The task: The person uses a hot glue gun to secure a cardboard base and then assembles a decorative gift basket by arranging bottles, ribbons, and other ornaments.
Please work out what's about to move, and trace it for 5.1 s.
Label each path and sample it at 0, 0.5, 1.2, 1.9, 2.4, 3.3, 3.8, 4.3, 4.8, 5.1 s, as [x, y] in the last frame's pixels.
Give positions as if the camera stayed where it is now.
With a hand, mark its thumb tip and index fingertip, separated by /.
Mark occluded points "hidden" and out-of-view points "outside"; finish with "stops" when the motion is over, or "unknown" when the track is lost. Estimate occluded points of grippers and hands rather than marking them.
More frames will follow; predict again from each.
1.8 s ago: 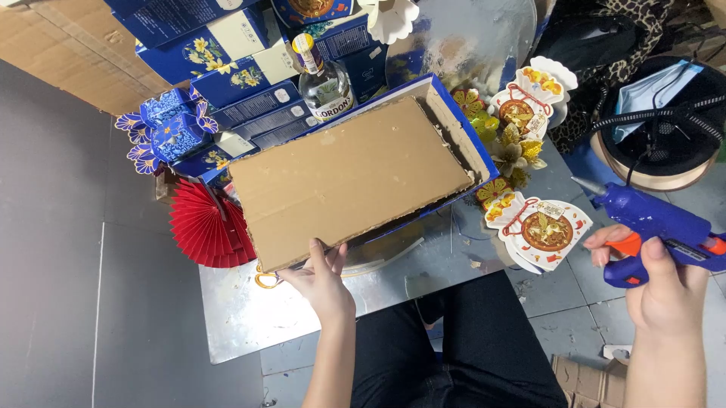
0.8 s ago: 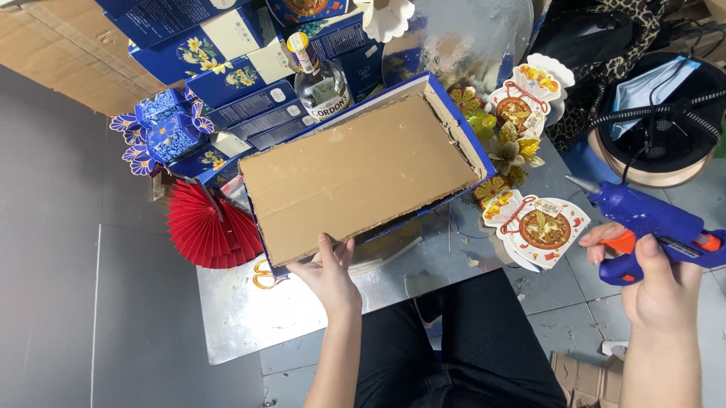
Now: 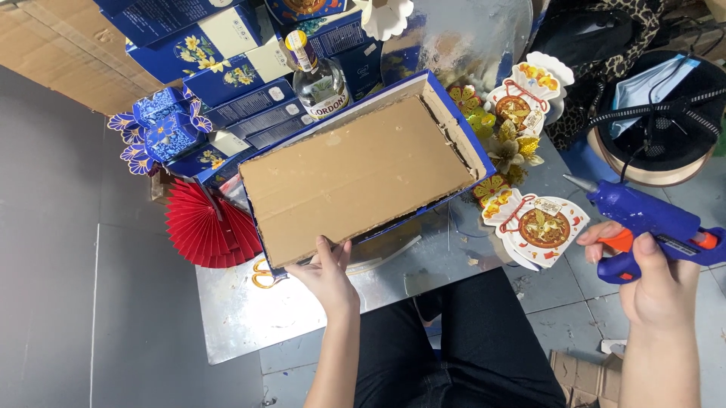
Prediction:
blue hot glue gun: [649, 220] [582, 163] [506, 144] [505, 144] [504, 146] [502, 148] [501, 152] [499, 155] stops
left hand: [319, 239]/[289, 241] [321, 241]/[293, 241] [319, 231]/[317, 231] [367, 219]/[342, 183] [366, 219]/[342, 181] [437, 166]/[429, 132] [370, 173]/[349, 142] [372, 171]/[351, 140] [443, 171]/[431, 134] [440, 164]/[429, 129]
right hand: [641, 235]/[602, 242] [567, 169]/[562, 151] [473, 163]/[486, 151] [469, 161]/[484, 153] [471, 166]/[486, 156] [470, 167]/[482, 161] [467, 169]/[480, 164] [468, 174]/[479, 173] stops

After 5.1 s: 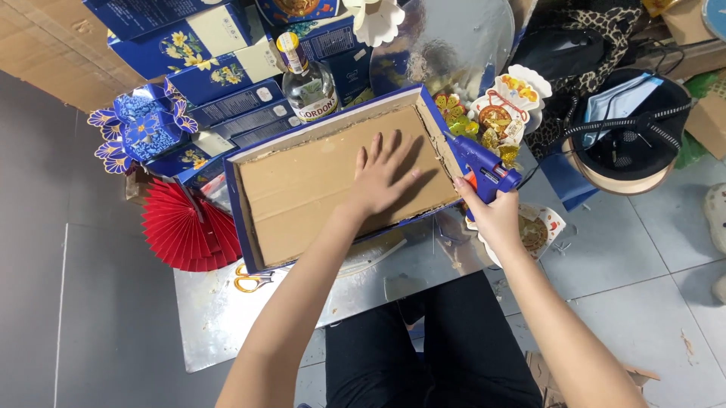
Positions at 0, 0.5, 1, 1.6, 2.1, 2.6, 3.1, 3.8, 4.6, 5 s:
blue hot glue gun: [483, 167] [483, 165] [484, 165] [435, 193] [389, 210] [396, 213] [432, 200] [455, 205] [510, 225] [514, 227]
left hand: [424, 171]/[414, 137] [338, 215]/[289, 179] [342, 209]/[293, 172] [330, 243]/[302, 204] [318, 254]/[318, 249] [314, 252]/[317, 249] [299, 294]/[303, 300] [301, 291]/[298, 282] [308, 288]/[311, 286] [308, 288]/[312, 286]
right hand: [455, 179]/[463, 182] [455, 181]/[463, 182] [454, 183]/[462, 184] [425, 211]/[435, 215] [374, 224]/[383, 215] [386, 232]/[397, 221] [421, 203]/[419, 205] [451, 206]/[438, 206] [510, 226]/[497, 226] [516, 231]/[518, 218]

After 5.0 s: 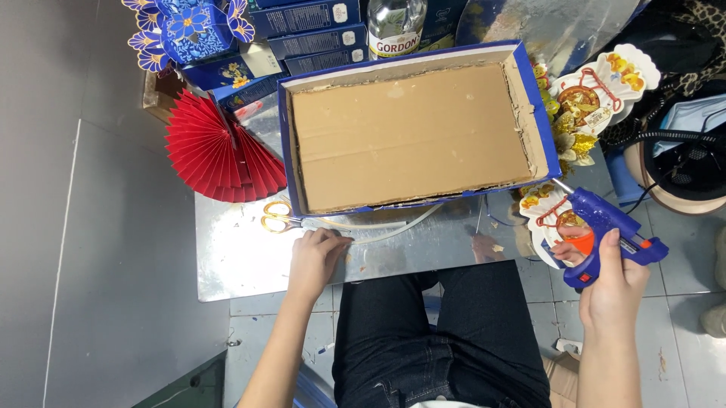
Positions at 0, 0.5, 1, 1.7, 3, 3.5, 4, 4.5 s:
blue hot glue gun: [606, 226] [660, 233] [681, 238] [607, 247] [643, 208] [659, 197] [666, 196] [657, 199]
long translucent glue stick: [388, 233] [394, 239] [397, 237] [453, 249] [500, 223] [502, 217] [496, 215] [499, 223]
left hand: [345, 244]/[349, 242] [350, 248]/[349, 243] [347, 249]/[347, 245] [386, 258]/[384, 261] [416, 254]/[410, 253] [411, 245]/[407, 244] [417, 249]/[414, 216] [413, 249]/[422, 239]
right hand: [613, 231]/[607, 217] [667, 232]/[635, 228] [693, 238]/[656, 236] [575, 254]/[580, 271] [569, 216]/[572, 214] [580, 205]/[584, 206] [586, 204]/[603, 202] [582, 207]/[587, 208]

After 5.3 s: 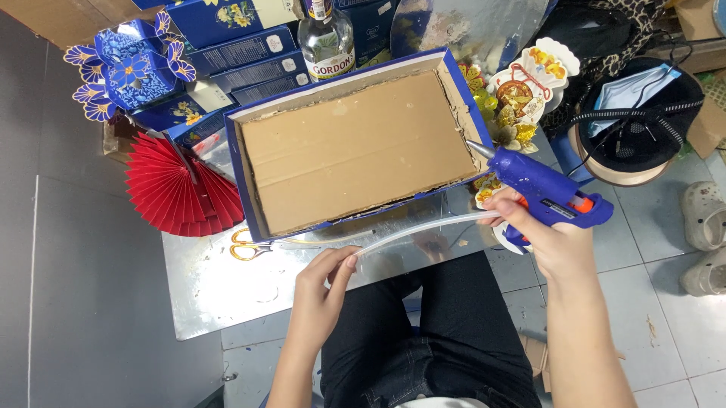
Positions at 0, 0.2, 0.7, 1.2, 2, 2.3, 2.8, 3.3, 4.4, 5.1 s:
blue hot glue gun: [546, 192] [564, 183] [648, 176] [637, 221] [634, 184] [630, 190] [520, 246] [451, 244] [424, 241] [436, 239]
long translucent glue stick: [427, 224] [421, 237] [366, 247] [359, 245] [356, 247] [355, 246] [359, 244] [363, 238] [361, 241] [348, 252]
left hand: [353, 259]/[363, 254] [344, 270]/[353, 267] [320, 280]/[324, 274] [314, 275]/[317, 268] [315, 278]/[318, 274] [317, 275]/[316, 271] [320, 273]/[315, 270] [319, 273]/[317, 270] [318, 277]/[318, 271] [356, 282]/[357, 273]
right hand: [499, 202]/[502, 205] [523, 194]/[546, 152] [620, 191]/[597, 189] [654, 190]/[625, 188] [611, 196]/[593, 197] [599, 201]/[584, 199] [507, 270]/[501, 237] [463, 255]/[451, 234] [436, 252]/[421, 213] [528, 224]/[543, 199]

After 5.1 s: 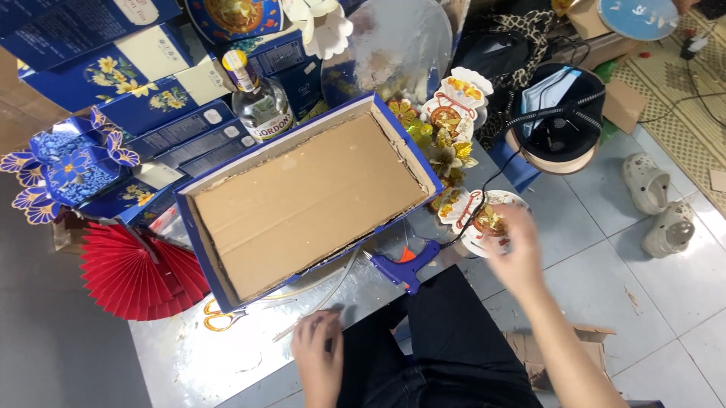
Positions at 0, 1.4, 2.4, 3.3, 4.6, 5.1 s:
white pouch-shaped mooncake box: [482, 219] [510, 221] [607, 217] [603, 215] [600, 224] [601, 226]
left hand: [339, 327]/[338, 318] [325, 237]/[295, 193] [328, 245]/[296, 198] [336, 240]/[304, 193] [394, 182]/[398, 161] [396, 182]/[400, 160]
right hand: [484, 236]/[490, 210] [514, 257]/[561, 198] [589, 257]/[659, 214] [585, 259]/[672, 207] [591, 267]/[669, 219] [592, 269]/[667, 221]

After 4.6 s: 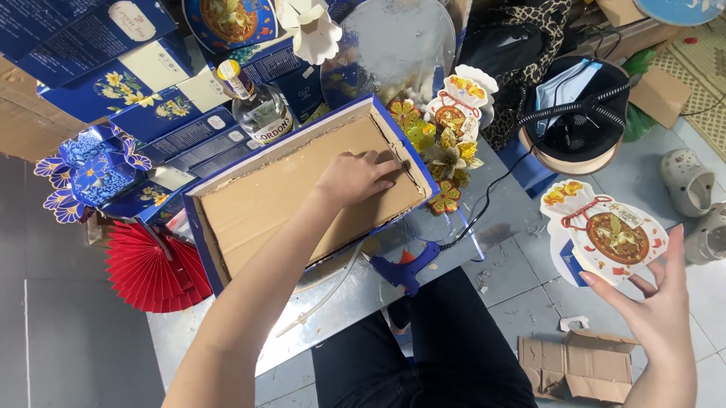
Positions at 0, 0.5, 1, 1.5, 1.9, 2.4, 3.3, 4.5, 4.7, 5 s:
white pouch-shaped mooncake box: [607, 232] [608, 235] [609, 235] [608, 236] [609, 236] [610, 238] [610, 241] [446, 220] [331, 213] [271, 185]
left hand: [392, 184]/[397, 163] [394, 184]/[400, 162] [395, 184]/[400, 161] [394, 184]/[403, 161] [394, 184]/[403, 160] [395, 184]/[401, 161] [394, 185]/[402, 161] [344, 220]/[356, 184] [331, 254]/[295, 210] [281, 213]/[233, 178]
right hand: [591, 279]/[682, 230] [593, 281]/[681, 232] [593, 283]/[678, 231] [591, 282]/[676, 233] [593, 282]/[677, 232] [593, 286]/[676, 233] [594, 288]/[678, 239] [423, 280]/[517, 203] [340, 264]/[399, 189] [332, 239]/[342, 180]

